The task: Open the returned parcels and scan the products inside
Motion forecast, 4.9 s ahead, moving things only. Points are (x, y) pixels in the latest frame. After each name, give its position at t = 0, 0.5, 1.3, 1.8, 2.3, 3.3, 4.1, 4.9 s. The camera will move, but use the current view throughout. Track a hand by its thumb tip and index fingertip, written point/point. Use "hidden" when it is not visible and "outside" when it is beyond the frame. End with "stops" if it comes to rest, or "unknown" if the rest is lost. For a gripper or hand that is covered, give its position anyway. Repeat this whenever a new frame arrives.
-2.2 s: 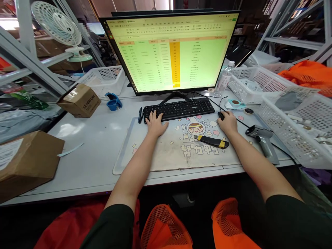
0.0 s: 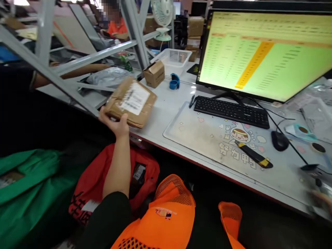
taped brown cardboard parcel: hidden (204, 126) (196, 129) (199, 125) (202, 132) (178, 123) (190, 131) (189, 132)
grey barcode scanner: hidden (253, 171) (321, 183) stops
black and yellow utility knife: (253, 155) (253, 155) (253, 155) (253, 155) (246, 154) (263, 162) (216, 161) (262, 150)

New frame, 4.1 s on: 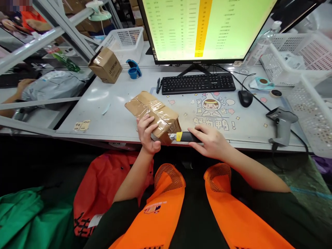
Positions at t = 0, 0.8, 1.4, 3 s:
taped brown cardboard parcel: (153, 116) (156, 117) (191, 117) (194, 121)
black and yellow utility knife: (187, 137) (229, 111) (188, 121) (255, 135)
left hand: (158, 143)/(157, 126) (145, 126)/(139, 112) (180, 130)/(178, 124) (184, 94)/(185, 98)
right hand: (189, 143)/(187, 131) (228, 112)/(227, 106) (194, 127)/(195, 119) (201, 128)/(204, 116)

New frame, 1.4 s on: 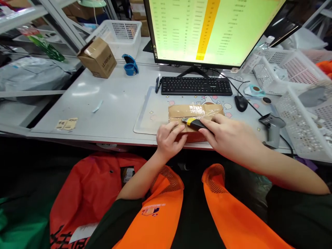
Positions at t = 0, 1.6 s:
black and yellow utility knife: (196, 124) (259, 139)
left hand: (183, 132)/(183, 126) (190, 96)/(190, 100)
right hand: (201, 129)/(201, 121) (207, 131)/(209, 119)

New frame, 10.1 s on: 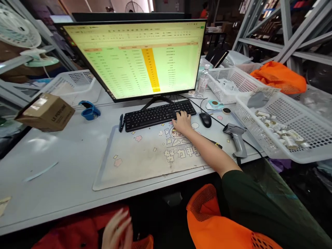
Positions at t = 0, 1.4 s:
left hand: (139, 209)/(146, 198) (134, 125)/(134, 123)

